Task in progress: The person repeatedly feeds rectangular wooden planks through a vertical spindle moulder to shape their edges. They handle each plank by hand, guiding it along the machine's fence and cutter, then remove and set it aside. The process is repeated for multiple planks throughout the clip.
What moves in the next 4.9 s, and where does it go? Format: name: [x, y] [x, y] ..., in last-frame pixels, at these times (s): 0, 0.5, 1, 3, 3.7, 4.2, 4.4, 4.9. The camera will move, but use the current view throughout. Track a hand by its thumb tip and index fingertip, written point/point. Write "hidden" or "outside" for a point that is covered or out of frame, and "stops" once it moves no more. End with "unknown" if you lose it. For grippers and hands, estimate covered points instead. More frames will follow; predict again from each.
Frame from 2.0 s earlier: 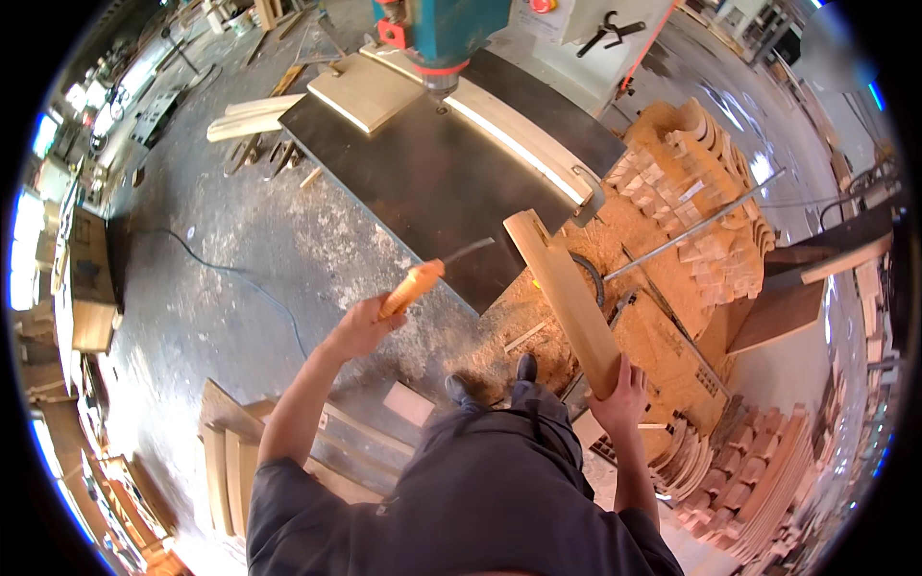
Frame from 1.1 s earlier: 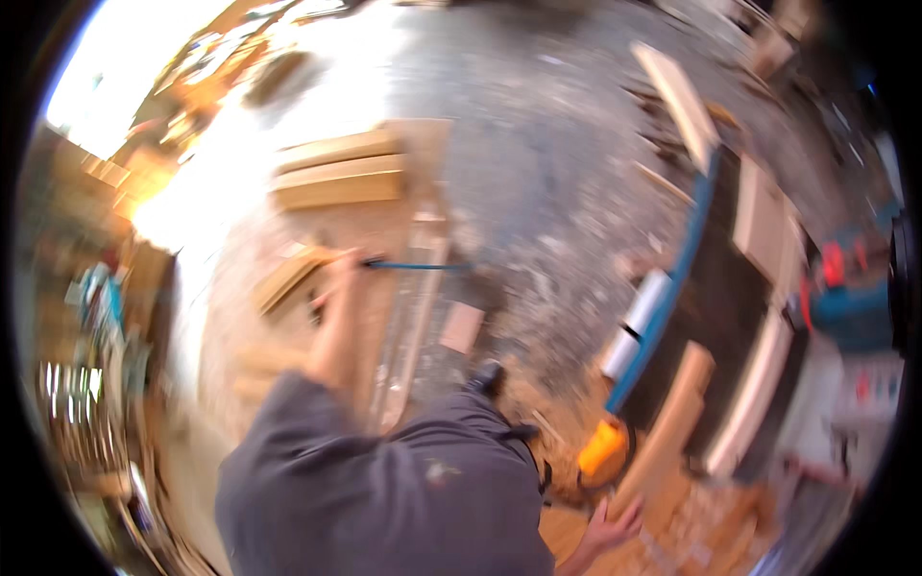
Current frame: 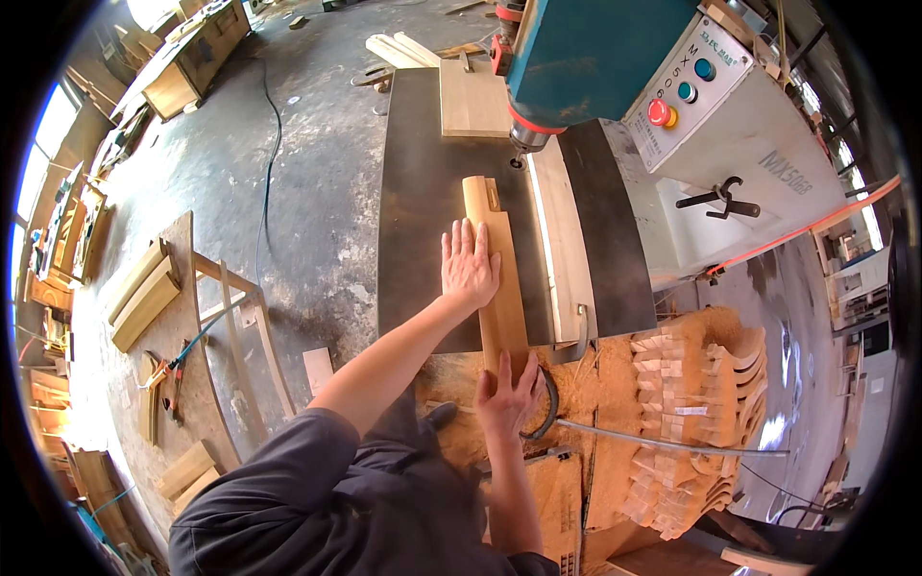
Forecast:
curved wooden plank with notched end: [498, 282] [517, 248] [519, 227] [520, 234] [498, 341] [497, 369] [508, 352] [514, 244]
left hand: [496, 254]/[479, 222] [514, 236]/[501, 203] [517, 223]/[503, 192] [515, 229]/[503, 196] [486, 277]/[462, 243] [473, 261]/[473, 258] [467, 228]/[467, 227] [509, 237]/[486, 204]
right hand: [488, 373]/[506, 351] [501, 346]/[519, 329] [506, 330]/[522, 315] [505, 338]/[521, 318] [522, 444]/[554, 420] [539, 459]/[566, 432] [521, 451]/[547, 424] [491, 362]/[517, 343]

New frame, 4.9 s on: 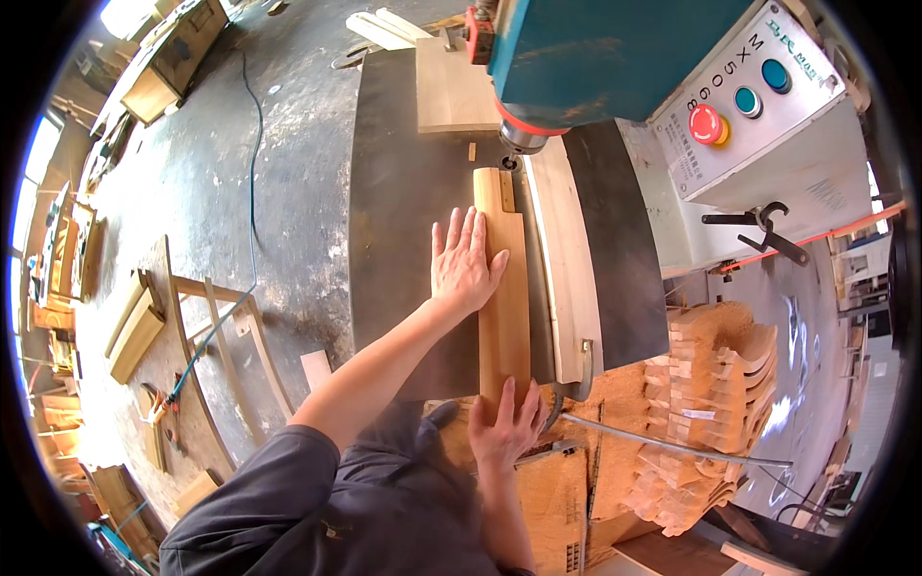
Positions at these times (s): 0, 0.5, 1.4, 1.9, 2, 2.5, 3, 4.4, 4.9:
curved wooden plank with notched end: [504, 288] [507, 268] [362, 347] [209, 511] [241, 536] [220, 530] stops
curved wooden plank: [137, 338] [137, 338] [137, 338] [137, 338] [137, 338] [137, 338] [137, 338] [273, 335] [495, 394]
left hand: [503, 252]/[475, 212] [504, 232]/[479, 193] [403, 377]/[368, 343] [205, 503]/[213, 517] [232, 525]/[244, 545] [215, 509]/[209, 517] [153, 379]/[145, 365] [317, 444]/[312, 438] [470, 385]/[471, 361]
right hand: [484, 398]/[512, 379] [482, 376]/[511, 359] [429, 451]/[450, 402] [313, 441]/[292, 428] [318, 437]/[299, 426] [311, 422]/[296, 412] [340, 439]/[330, 424] [376, 477]/[377, 455] [500, 501]/[510, 477]

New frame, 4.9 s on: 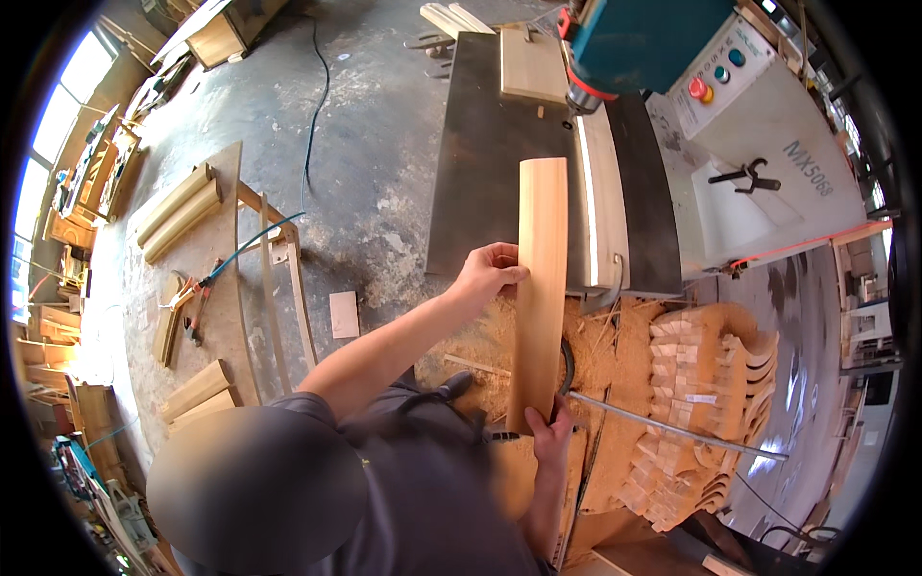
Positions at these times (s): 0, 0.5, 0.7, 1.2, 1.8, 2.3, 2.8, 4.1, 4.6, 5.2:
orange air blow gun: [180, 295] [180, 295] [180, 295] [180, 295] [180, 295] [180, 295] [199, 308] [367, 131] [179, 273] hidden
curved wooden plank: [540, 291] [544, 291] [545, 287] [549, 269] [551, 245] [497, 180] [501, 182] [513, 197] [510, 185] [521, 171]
left hand: [525, 270]/[525, 256] [524, 266]/[523, 240] [526, 272]/[535, 246] [524, 250]/[533, 227] [531, 141]/[544, 121] [376, 192]/[379, 181] [204, 298]/[200, 312] [371, 156]/[361, 166] [189, 246]/[193, 247] [427, 127]/[436, 108]
right hand: [527, 408]/[538, 387] [545, 379]/[555, 363] [551, 370]/[558, 359] [555, 346]/[569, 334] [536, 357]/[567, 322] [553, 340]/[581, 316] [573, 352]/[595, 311] [544, 336]/[565, 293] [553, 328]/[568, 289] [505, 261]/[527, 236]

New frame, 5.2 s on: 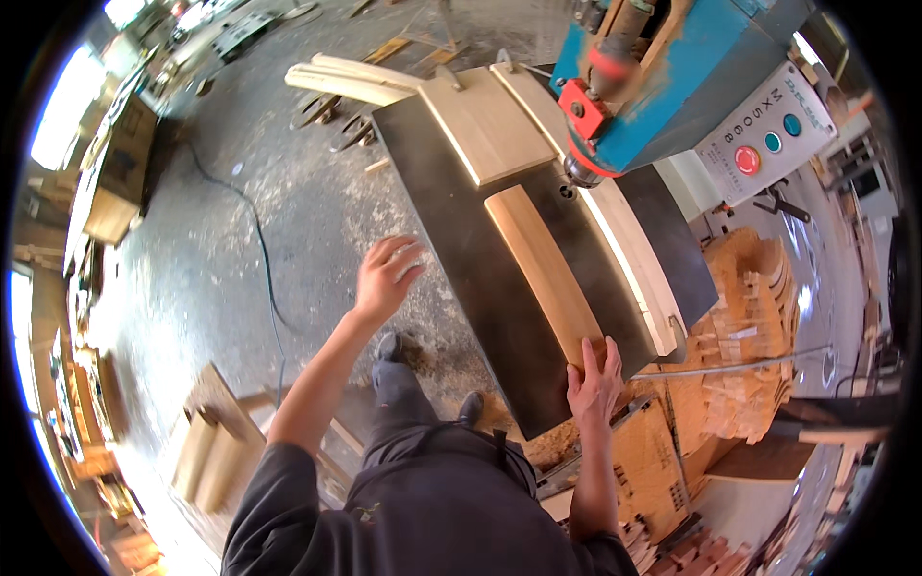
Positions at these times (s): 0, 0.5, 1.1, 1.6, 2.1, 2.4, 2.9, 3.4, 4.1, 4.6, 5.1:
curved wooden plank: [547, 274] [557, 261] [561, 245] [573, 253] [576, 248] [578, 244] [580, 247] [580, 246] [584, 244] stops
left hand: [418, 273]/[418, 247] [503, 210]/[520, 191] [509, 197]/[530, 176] [517, 197]/[544, 184] [522, 196]/[549, 182] [523, 194]/[552, 180] [525, 195]/[554, 180] [528, 195]/[555, 179] stops
right hand: [574, 369]/[586, 340] [579, 349]/[614, 339] [580, 320]/[613, 313] [573, 296]/[603, 284] [579, 294]/[607, 281] [582, 293]/[609, 279] [583, 291]/[611, 279] stops

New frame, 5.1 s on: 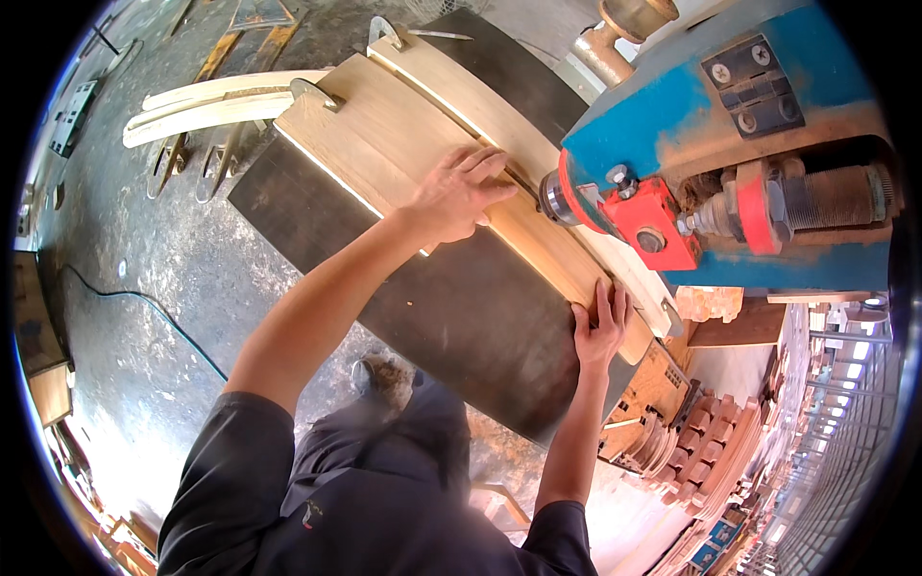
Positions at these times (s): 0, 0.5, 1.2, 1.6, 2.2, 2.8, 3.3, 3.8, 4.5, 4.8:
curved wooden plank: [562, 256] [563, 255] [561, 252] [559, 252] [558, 247] [572, 258] [564, 257] [566, 256] [569, 265] [575, 270]
left hand: [483, 219]/[514, 190] [484, 216]/[515, 189] [484, 213]/[516, 187] [488, 212]/[518, 185] [491, 210]/[520, 182] [482, 220]/[493, 193] [533, 241]/[498, 215] [533, 237]/[498, 219] stops
right hand: [575, 302]/[602, 281] [577, 299]/[603, 279] [579, 299]/[603, 279] [581, 294]/[605, 276] [581, 294]/[607, 276] [577, 291]/[602, 274] [578, 301]/[586, 272] [592, 320]/[590, 288] [605, 332]/[598, 304] [628, 353]/[611, 327]

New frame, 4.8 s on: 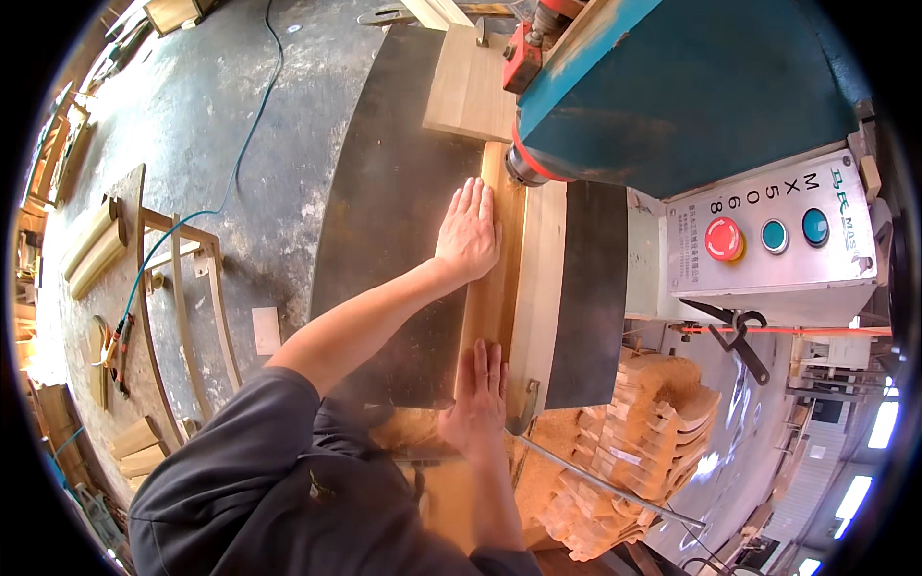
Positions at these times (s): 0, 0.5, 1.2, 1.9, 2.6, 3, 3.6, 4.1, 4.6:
curved wooden plank: [494, 268] [491, 276] [491, 285] [494, 289] [495, 295] [493, 301] [494, 314] [487, 317] [472, 324]
left hand: [496, 222]/[484, 186] [496, 226]/[483, 189] [495, 239]/[485, 204] [497, 247]/[487, 210] unknown
right hand: [459, 400]/[471, 350] [466, 393]/[465, 361] [470, 403]/[466, 373] [475, 412]/[468, 383] [476, 414]/[468, 391] [476, 420]/[467, 398] [471, 428]/[466, 407] [467, 426]/[487, 414] [449, 433]/[472, 424]

